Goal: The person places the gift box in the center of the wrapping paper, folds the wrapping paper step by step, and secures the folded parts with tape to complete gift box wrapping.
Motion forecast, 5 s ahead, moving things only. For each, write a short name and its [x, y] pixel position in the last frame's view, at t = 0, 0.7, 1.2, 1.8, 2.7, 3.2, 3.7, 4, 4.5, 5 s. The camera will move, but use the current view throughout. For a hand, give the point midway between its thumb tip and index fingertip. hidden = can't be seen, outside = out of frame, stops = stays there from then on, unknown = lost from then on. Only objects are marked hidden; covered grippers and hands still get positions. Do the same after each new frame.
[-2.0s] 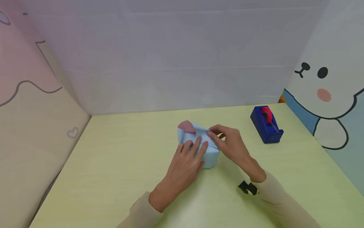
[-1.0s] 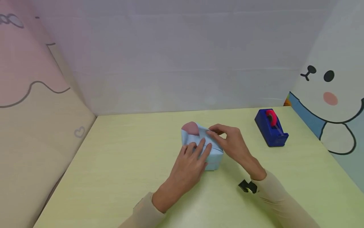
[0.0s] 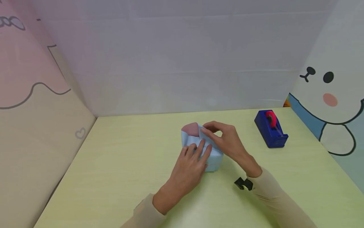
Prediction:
left hand: [207, 155] [207, 156] [207, 157] [207, 155] [196, 145] [183, 141] [190, 145] [192, 146] [194, 146] [197, 146]
right hand: [202, 130] [201, 132] [204, 134] [212, 144] [210, 151] stops

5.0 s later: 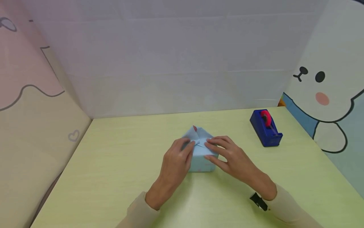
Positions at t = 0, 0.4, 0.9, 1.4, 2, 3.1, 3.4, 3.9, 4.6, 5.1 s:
left hand: [193, 146] [197, 147] [199, 151] [200, 152] stops
right hand: [205, 151] [205, 151] [205, 150] [205, 146] [198, 133] [198, 130] [197, 131] [196, 131] [195, 133] [194, 135]

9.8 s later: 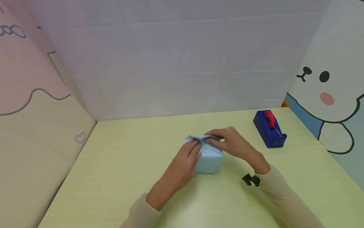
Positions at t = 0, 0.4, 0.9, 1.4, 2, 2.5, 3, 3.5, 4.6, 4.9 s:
left hand: [201, 150] [200, 151] [203, 152] [200, 153] [197, 151] [193, 141] [193, 141] [195, 145] [199, 155] [199, 155]
right hand: [205, 139] [213, 142] [210, 150] [211, 153] [211, 148] [211, 143] [211, 140] [211, 144] [211, 149] [209, 154]

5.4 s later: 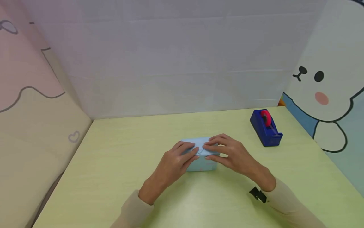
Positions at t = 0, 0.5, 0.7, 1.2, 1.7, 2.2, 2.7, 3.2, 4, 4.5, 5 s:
right hand: [204, 154] [203, 154] [204, 154] [216, 148] [232, 139] [250, 132] [265, 129] [276, 132] stops

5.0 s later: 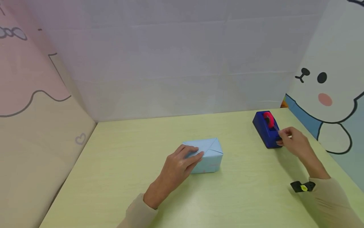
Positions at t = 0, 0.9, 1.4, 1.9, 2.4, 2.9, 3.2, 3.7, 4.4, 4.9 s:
piece of clear tape: [278, 131] [279, 136] [279, 139] [278, 141] [278, 142] [279, 143] [273, 147] [266, 144] [243, 142] [225, 143]
right hand: [279, 133] [282, 141] [280, 143] [277, 143] [275, 143] [275, 146] [274, 149] [266, 147] [243, 143] [225, 145]

